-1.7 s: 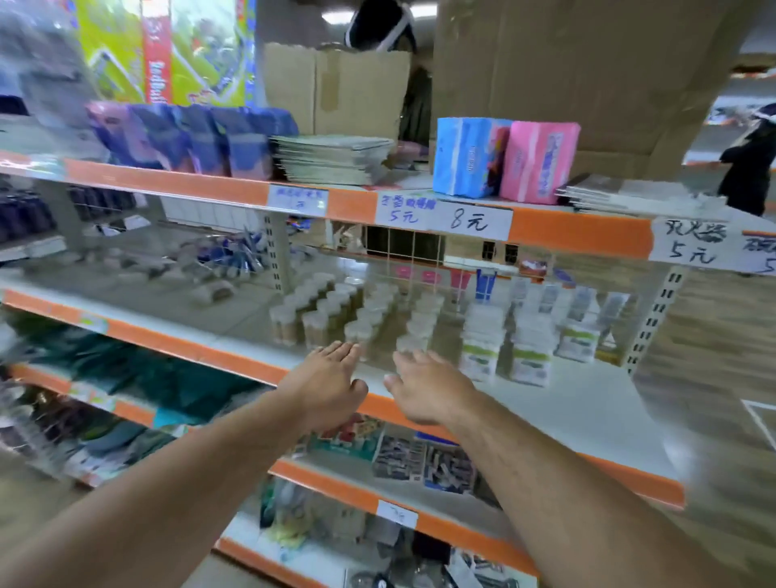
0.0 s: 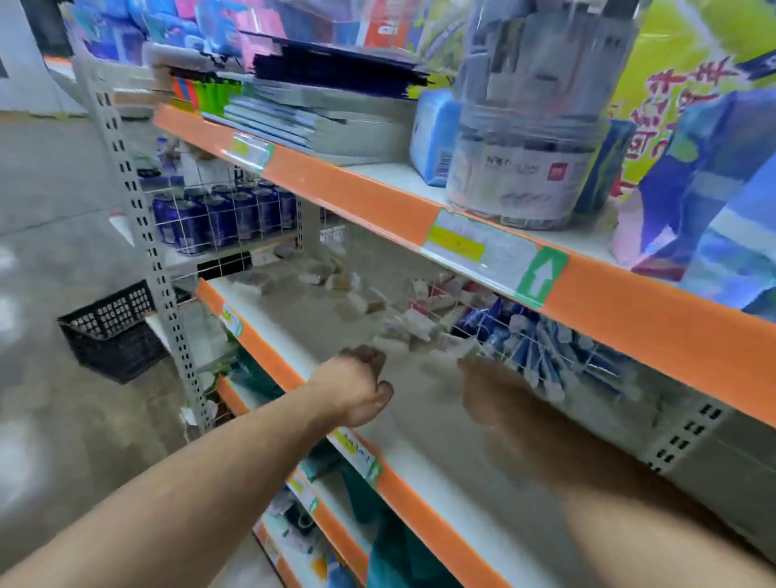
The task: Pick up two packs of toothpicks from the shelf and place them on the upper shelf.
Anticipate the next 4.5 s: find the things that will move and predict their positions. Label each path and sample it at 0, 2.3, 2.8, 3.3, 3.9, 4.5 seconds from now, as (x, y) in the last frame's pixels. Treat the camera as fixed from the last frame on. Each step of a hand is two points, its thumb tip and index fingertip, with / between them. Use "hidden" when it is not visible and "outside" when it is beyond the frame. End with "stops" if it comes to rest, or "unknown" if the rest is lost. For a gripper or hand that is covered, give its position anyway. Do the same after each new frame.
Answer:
clear toothpick pack with green label: (418, 323) hidden (404, 339) (398, 344) (419, 362) (411, 402)
clear toothpick pack with green label: hidden hidden (435, 359) (444, 366) (462, 386) (485, 406)

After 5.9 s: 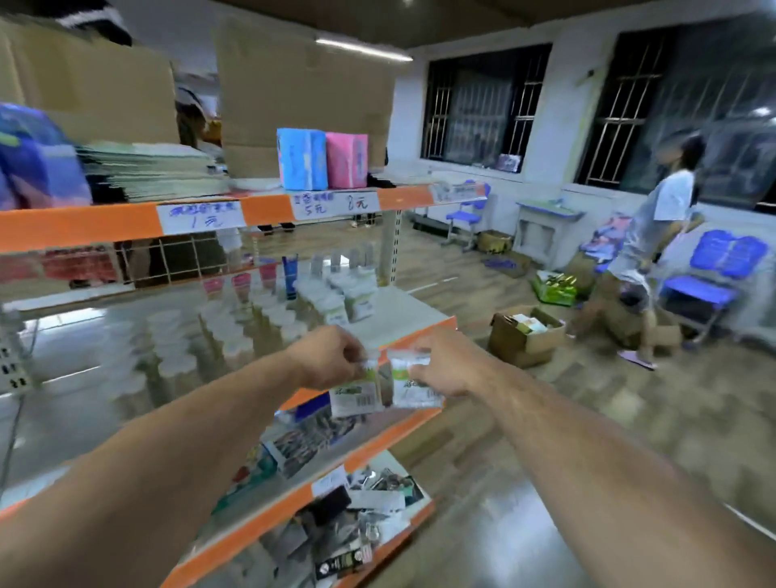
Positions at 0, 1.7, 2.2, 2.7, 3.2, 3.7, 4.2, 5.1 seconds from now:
clear toothpick pack with green label: (355, 389) (390, 277) (395, 271) (402, 270) (410, 276) (398, 275) (396, 274) (410, 268)
clear toothpick pack with green label: (412, 379) (387, 280) (379, 277) (378, 278) hidden hidden hidden hidden
left hand: (359, 365)/(357, 368) (358, 293)/(360, 293) (367, 283)/(363, 280) (375, 280)/(370, 280) (390, 277)/(392, 279) (375, 279)/(380, 281) (374, 277)/(378, 273) (377, 278)/(361, 262)
right hand: (409, 367)/(408, 341) (388, 274)/(381, 273) (380, 263)/(373, 264) (383, 268)/(376, 267) (418, 269)/(412, 267) (415, 271)/(408, 270) (408, 273)/(402, 271) (384, 274)/(370, 269)

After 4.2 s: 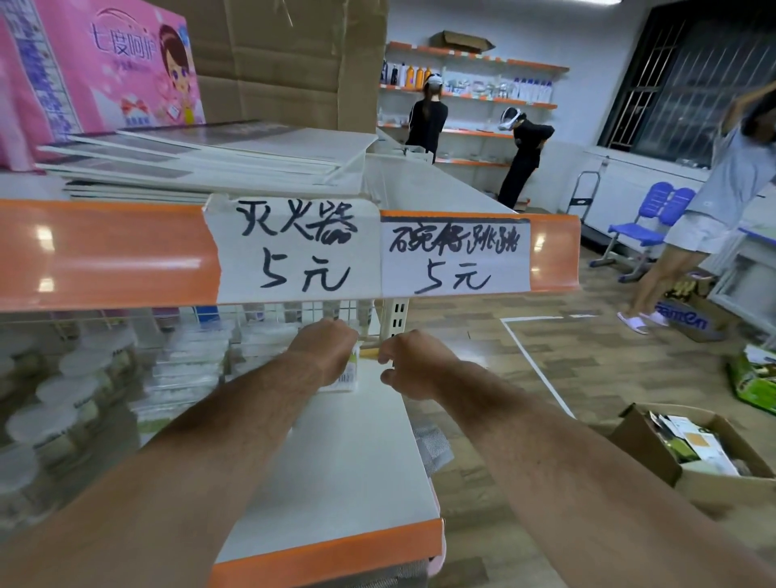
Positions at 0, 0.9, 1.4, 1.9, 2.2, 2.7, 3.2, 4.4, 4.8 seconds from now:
clear toothpick pack with green label: (343, 372) (309, 406) (275, 440) hidden hidden hidden hidden hidden hidden
left hand: (330, 352)/(343, 345) (253, 392)/(247, 339) outside unknown
right hand: (383, 371)/(380, 360) (267, 388)/(264, 358) outside unknown

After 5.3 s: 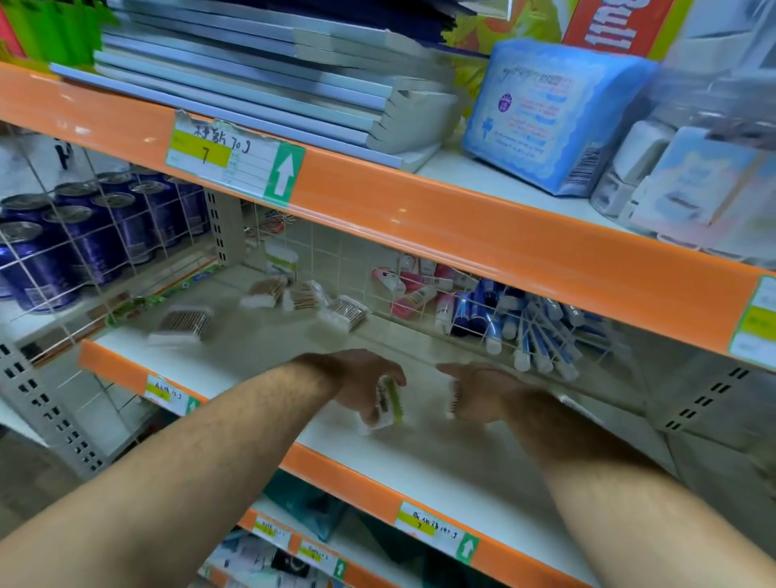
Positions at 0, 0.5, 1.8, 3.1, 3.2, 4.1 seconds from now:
clear toothpick pack with green label: (386, 402) (389, 389) (384, 374) (521, 435) (575, 466) hidden
clear toothpick pack with green label: (453, 396) (466, 386) (438, 378) (586, 459) (643, 508) hidden
left hand: (374, 421)/(405, 379) (370, 381)/(399, 357) (376, 364)/(392, 351) (522, 417)/(533, 407) (574, 453)/(585, 441) unknown
right hand: (467, 403)/(439, 363) (469, 379)/(467, 358) (450, 373)/(464, 381) (607, 463)/(599, 447) (673, 512)/(660, 486) unknown

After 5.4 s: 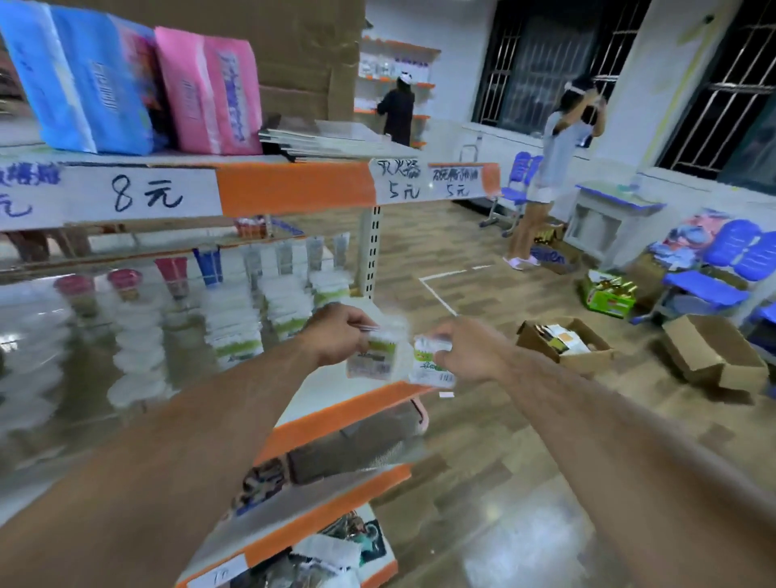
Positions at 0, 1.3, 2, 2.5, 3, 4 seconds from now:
clear toothpick pack with green label: (376, 352) (277, 348) (318, 327) (356, 308) (350, 312) hidden
clear toothpick pack with green label: (432, 361) (339, 307) (340, 304) hidden hidden hidden
left hand: (365, 344)/(379, 330) (264, 344)/(262, 327) (306, 320)/(298, 303) (345, 301)/(350, 299) (331, 300)/(337, 303) (294, 317)/(269, 283)
right hand: (439, 352)/(425, 337) (348, 291)/(342, 294) (350, 284)/(345, 275) (409, 286)/(394, 279) (429, 290)/(416, 289) (316, 313)/(304, 293)

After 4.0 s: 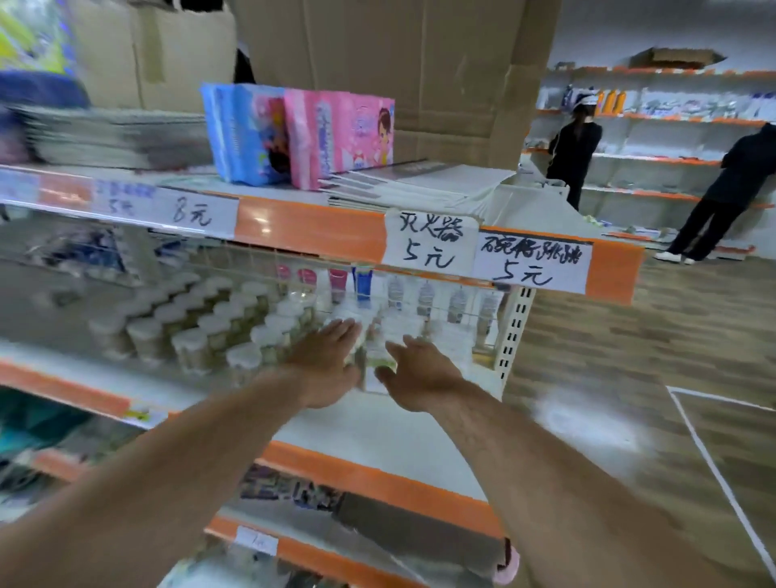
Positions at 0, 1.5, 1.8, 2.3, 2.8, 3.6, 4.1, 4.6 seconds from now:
left hand: (359, 355)/(359, 314) outside outside outside outside outside outside outside
right hand: (378, 362)/(389, 337) outside outside outside outside outside outside outside

